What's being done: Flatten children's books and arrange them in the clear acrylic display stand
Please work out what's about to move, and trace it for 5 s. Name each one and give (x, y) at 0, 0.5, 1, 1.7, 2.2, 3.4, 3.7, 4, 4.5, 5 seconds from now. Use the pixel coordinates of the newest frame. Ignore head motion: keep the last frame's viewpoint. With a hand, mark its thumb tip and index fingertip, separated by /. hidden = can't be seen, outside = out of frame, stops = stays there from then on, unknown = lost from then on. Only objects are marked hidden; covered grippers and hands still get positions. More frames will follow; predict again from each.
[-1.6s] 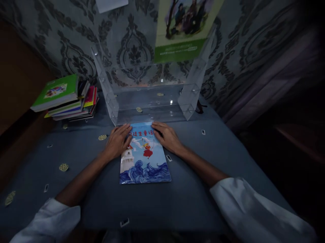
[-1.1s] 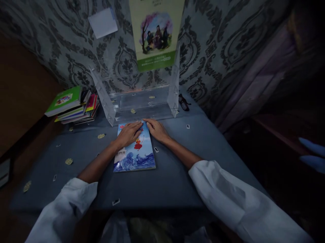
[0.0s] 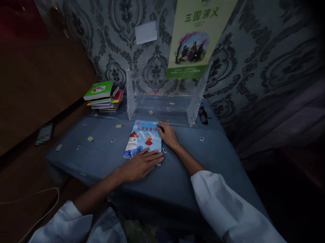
left hand: (155, 167)/(165, 160) (144, 144)/(152, 138) (137, 127)/(142, 123) (131, 139)/(137, 136) (124, 158)/(131, 151) (144, 139)/(149, 133) (133, 125)/(138, 122) (133, 126)/(139, 123) (135, 127)/(139, 123) (135, 127)/(139, 122)
right hand: (159, 129)/(155, 124) (159, 129)/(155, 126) (159, 129)/(156, 125) (159, 129)/(154, 126) (158, 129)/(155, 126) (159, 129)/(156, 126) (142, 128)/(139, 127) (134, 134)/(130, 131) (125, 163)/(116, 159) (124, 162)/(117, 158)

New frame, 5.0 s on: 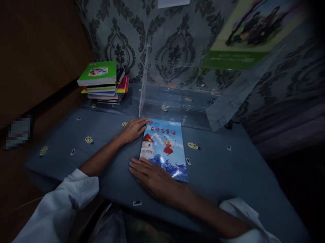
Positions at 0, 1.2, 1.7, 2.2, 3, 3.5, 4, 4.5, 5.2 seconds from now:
left hand: (146, 127)/(149, 121) (147, 128)/(149, 121) (147, 126)/(150, 121) (151, 125)/(154, 123) (175, 128)/(179, 127) (173, 136)/(183, 135) (173, 176)/(186, 173) (173, 177)/(183, 173) (152, 144)/(160, 139)
right hand: (138, 178)/(127, 170) (179, 134)/(176, 126) (178, 136)/(175, 127) (178, 136)/(175, 127) (184, 134)/(185, 118) (183, 132)/(179, 122) (180, 134)/(177, 124) (172, 143)/(167, 135) (168, 147)/(162, 141)

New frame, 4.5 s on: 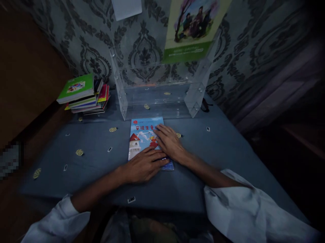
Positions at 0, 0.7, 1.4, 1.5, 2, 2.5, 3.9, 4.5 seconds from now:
blue fairy tale book: (149, 142) (150, 143) (149, 143) (149, 143) (149, 142) (149, 142) (150, 145) (146, 115)
left hand: (161, 168)/(169, 162) (139, 142)/(145, 136) (138, 142)/(144, 135) (139, 142)/(144, 135) (139, 142)/(144, 134) (138, 141)/(139, 132) (134, 135)/(136, 131) (120, 122)/(124, 113)
right hand: (157, 137)/(152, 131) (153, 142)/(148, 138) (153, 143)/(147, 138) (153, 143)/(148, 138) (157, 141)/(153, 136) (162, 138)/(159, 134) (160, 138)/(161, 125) (171, 119)/(167, 116)

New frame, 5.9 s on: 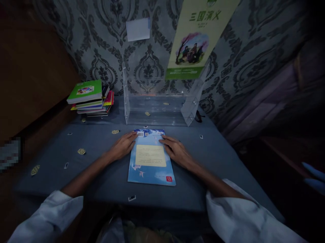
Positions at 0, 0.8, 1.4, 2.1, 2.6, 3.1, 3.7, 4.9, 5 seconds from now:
left hand: (135, 142)/(138, 135) (148, 139)/(153, 134) (160, 138)/(167, 133) (160, 138)/(167, 133) (160, 138)/(165, 133) (160, 140)/(167, 136) (161, 153)/(170, 149) (163, 198)/(170, 184) (160, 199)/(167, 186)
right hand: (165, 145)/(157, 141) (164, 141)/(158, 135) (167, 141)/(160, 134) (167, 141)/(160, 137) (166, 144)/(159, 139) (167, 151)/(160, 145) (169, 162)/(161, 153) (179, 198)/(168, 185) (179, 198)/(168, 185)

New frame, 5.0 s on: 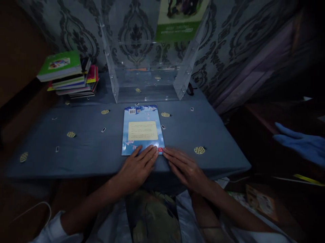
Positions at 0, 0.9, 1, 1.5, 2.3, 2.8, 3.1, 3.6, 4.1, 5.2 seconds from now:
blue fairy tale book: (143, 130) (142, 130) (142, 130) (144, 131) (144, 131) (144, 130) (144, 130) (143, 135) (145, 148) (145, 97)
left hand: (153, 166)/(160, 154) (131, 156)/(136, 147) (131, 151)/(136, 143) (131, 120)/(133, 114) (130, 117)/(133, 111) (139, 121)/(143, 113) (139, 131)/(145, 123) (137, 165)/(144, 142) (134, 165)/(144, 158) (121, 97)/(132, 107)
right hand: (170, 162)/(160, 153) (149, 155)/(139, 150) (144, 150)/(137, 145) (137, 121)/(130, 115) (150, 118)/(149, 110) (151, 119)/(148, 111) (152, 125)/(146, 120) (158, 155)/(150, 142) (164, 173)/(153, 157) (159, 105)/(155, 109)

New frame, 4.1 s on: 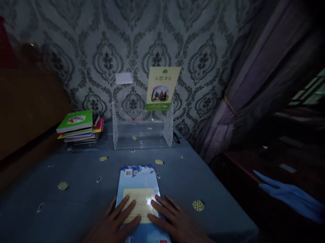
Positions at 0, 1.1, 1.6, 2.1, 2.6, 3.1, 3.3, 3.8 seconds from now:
blue fairy tale book: (140, 204) (140, 147) (140, 151) stops
left hand: (126, 233)/(139, 219) (121, 147)/(128, 154) unknown
right hand: outside/(148, 216) (151, 155)/(148, 157) (151, 156)/(150, 161) (152, 156)/(150, 161) (152, 157)/(148, 160) (153, 157)/(149, 155) (152, 157)/(148, 155) (153, 158)/(149, 157)

